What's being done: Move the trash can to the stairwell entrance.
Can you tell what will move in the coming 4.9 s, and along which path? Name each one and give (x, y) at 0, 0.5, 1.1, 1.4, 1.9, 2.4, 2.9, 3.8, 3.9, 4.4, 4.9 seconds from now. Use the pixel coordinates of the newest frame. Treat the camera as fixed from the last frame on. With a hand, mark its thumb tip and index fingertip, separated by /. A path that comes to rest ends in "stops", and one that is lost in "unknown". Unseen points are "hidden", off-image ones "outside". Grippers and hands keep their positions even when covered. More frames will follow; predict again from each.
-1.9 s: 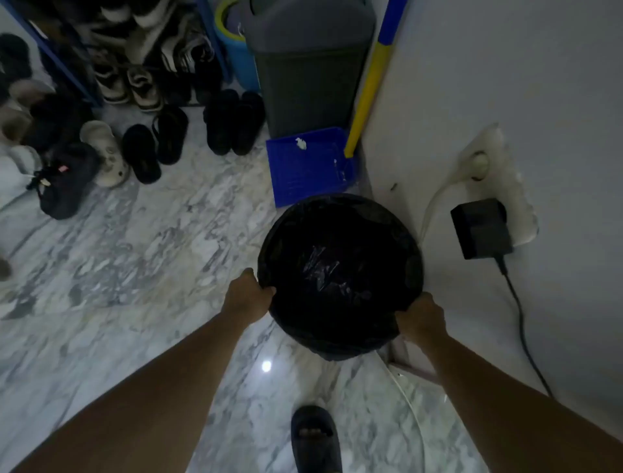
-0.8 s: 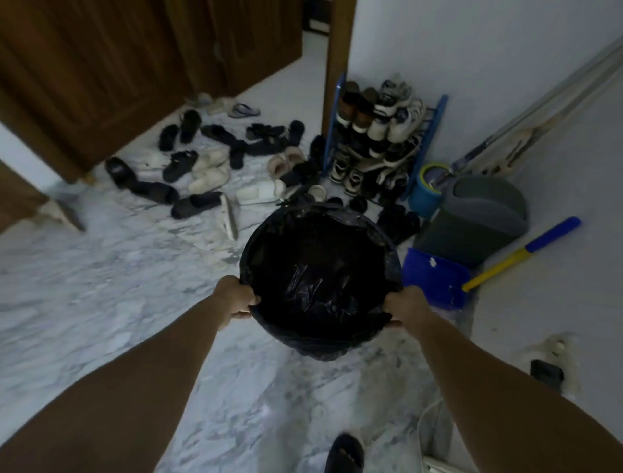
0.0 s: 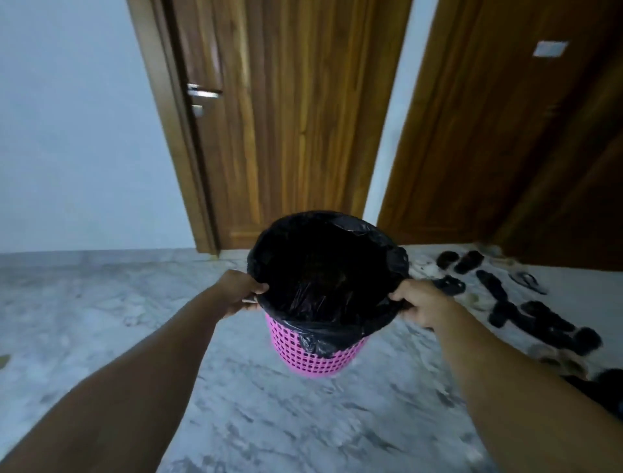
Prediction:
pink trash can with black liner: (325, 293) (195, 264) (41, 305) outside outside outside outside outside outside outside outside
left hand: (265, 294)/(265, 289) (122, 278)/(120, 275) outside outside outside outside outside outside outside outside outside
right hand: (390, 304)/(387, 294) (238, 233)/(235, 229) (84, 246)/(80, 243) outside outside outside outside outside outside outside outside

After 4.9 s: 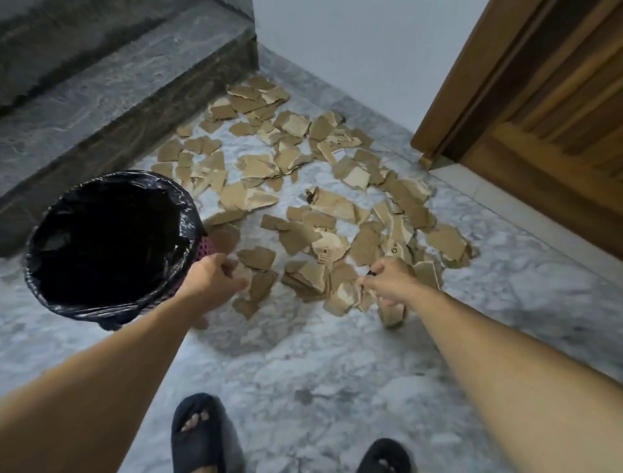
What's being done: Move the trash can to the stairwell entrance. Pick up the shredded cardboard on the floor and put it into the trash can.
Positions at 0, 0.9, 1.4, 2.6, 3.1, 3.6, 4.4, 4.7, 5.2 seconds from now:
bunch of torn brown cardboard scraps: (336, 285) (353, 290) (350, 277) (350, 287) (325, 251) (203, 181) (153, 282) hidden hidden
left hand: (247, 280)/(236, 275) (318, 281)/(302, 285) (325, 271)/(288, 267) (343, 290)/(324, 278) (309, 258)/(299, 249) (169, 200)/(152, 176) (149, 228)/(126, 222) (270, 202)/(260, 196) (370, 286)/(356, 271)
right hand: (358, 278)/(367, 279) (382, 299)/(405, 287) (378, 274)/(390, 264) (362, 277)/(383, 258) (344, 241)/(359, 220) (229, 173)/(243, 144) (181, 202)/(186, 199) (289, 201)/(290, 198) (417, 292)/(419, 285)

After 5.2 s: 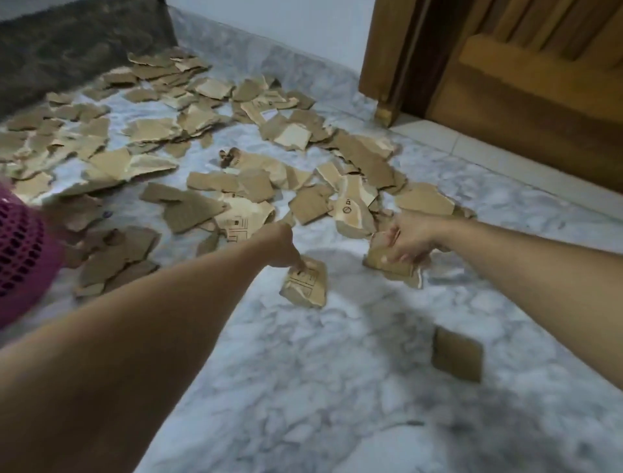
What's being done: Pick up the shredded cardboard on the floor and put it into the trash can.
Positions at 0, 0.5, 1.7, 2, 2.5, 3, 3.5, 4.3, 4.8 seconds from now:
bunch of cardboard scraps with printed box symbols: (305, 283) (319, 285) (232, 215) (273, 218) (295, 233) (260, 223) (134, 127) outside outside
bunch of flat brown cardboard scraps: (458, 353) (460, 355) (381, 213) (358, 213) (346, 225) (341, 208) (243, 100) outside outside
left hand: (306, 263)/(285, 245) (317, 289)/(292, 259) (242, 215)/(188, 209) (282, 220)/(246, 206) (295, 229)/(276, 210) (254, 214)/(234, 183) (122, 111)/(97, 62) unknown
right hand: (385, 262)/(389, 250) (462, 373)/(460, 338) (376, 201)/(389, 187) (358, 201)/(367, 192) (331, 207)/(349, 205) (338, 198)/(349, 191) (219, 78)/(268, 75) outside outside

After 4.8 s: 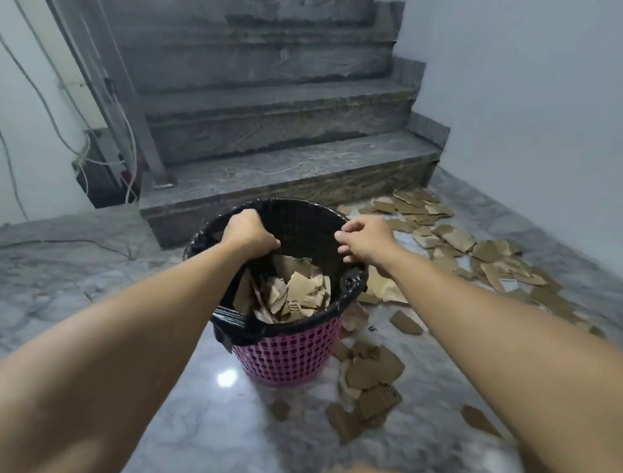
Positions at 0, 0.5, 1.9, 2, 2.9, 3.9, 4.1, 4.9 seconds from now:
bunch of small corrugated cardboard scraps: (368, 382) (368, 382) (463, 364) (464, 361) (458, 367) (608, 404) (599, 406) (593, 415)
bunch of cardboard scraps with UN lettering: hidden (539, 361) (530, 365) (533, 363) (567, 422) outside outside outside
left hand: (282, 243)/(262, 229) (436, 284)/(426, 272) (485, 406)/(447, 343) (488, 398)/(455, 336) (472, 371)/(459, 351) (609, 397)/(589, 384) outside/(582, 382) (616, 425)/(571, 374)
right hand: (335, 238)/(341, 236) (461, 310)/(467, 311) (540, 399)/(522, 361) (542, 389)/(534, 369) (559, 405)/(570, 407) outside outside outside

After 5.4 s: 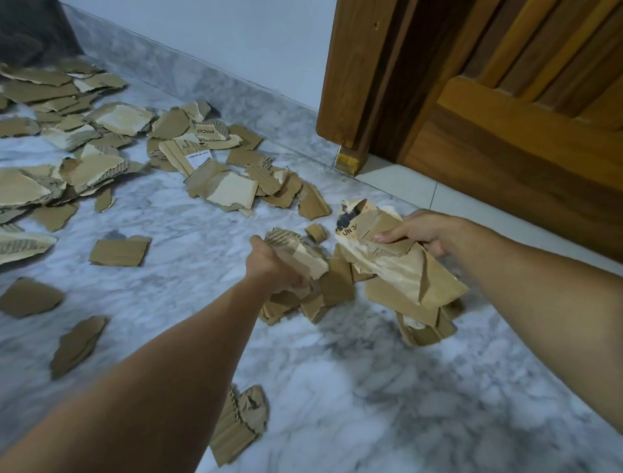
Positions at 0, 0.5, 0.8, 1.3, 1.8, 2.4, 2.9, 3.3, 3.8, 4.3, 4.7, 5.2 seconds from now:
bunch of small corrugated cardboard scraps: (304, 278) (286, 273) (189, 209) hidden hidden hidden hidden hidden hidden hidden hidden hidden
bunch of cardboard scraps with UN lettering: (399, 258) (403, 289) (342, 228) outside hidden hidden hidden hidden hidden hidden hidden hidden
small bunch of dark cardboard scraps: hidden hidden hidden hidden hidden hidden (275, 309) (275, 309) (287, 306) (233, 253) (133, 240) (130, 254)
small bunch of tan cardboard scraps: hidden hidden hidden hidden hidden hidden (352, 265) (352, 265) (359, 265) (298, 237) (289, 247) (284, 251)
left hand: (307, 276)/(266, 247) (298, 277)/(267, 252) (194, 229)/(173, 194) unknown
right hand: (375, 249)/(380, 248) (380, 282)/(394, 256) (313, 222)/(326, 202) outside unknown

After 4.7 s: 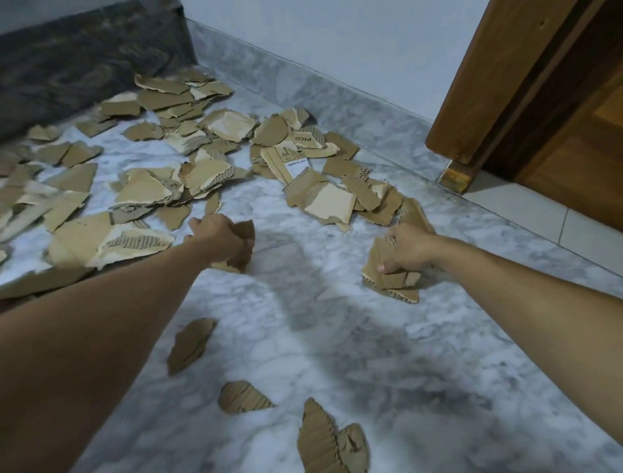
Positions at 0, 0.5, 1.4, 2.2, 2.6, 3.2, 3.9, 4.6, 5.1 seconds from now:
small bunch of dark cardboard scraps: (238, 247) (235, 261) (197, 357) (249, 400) (246, 400) outside hidden hidden hidden
small bunch of tan cardboard scraps: (391, 271) (387, 276) (321, 471) (350, 412) (354, 459) outside hidden hidden hidden
left hand: (255, 244)/(234, 240) (246, 258)/(228, 243) (211, 360)/(198, 333) (239, 404)/(250, 368) (231, 409)/(246, 377) outside unknown
right hand: (375, 270)/(389, 244) (371, 283)/(389, 266) (329, 454)/(306, 429) (338, 409)/(345, 376) outside/(356, 433) outside/(7, 202) outside unknown

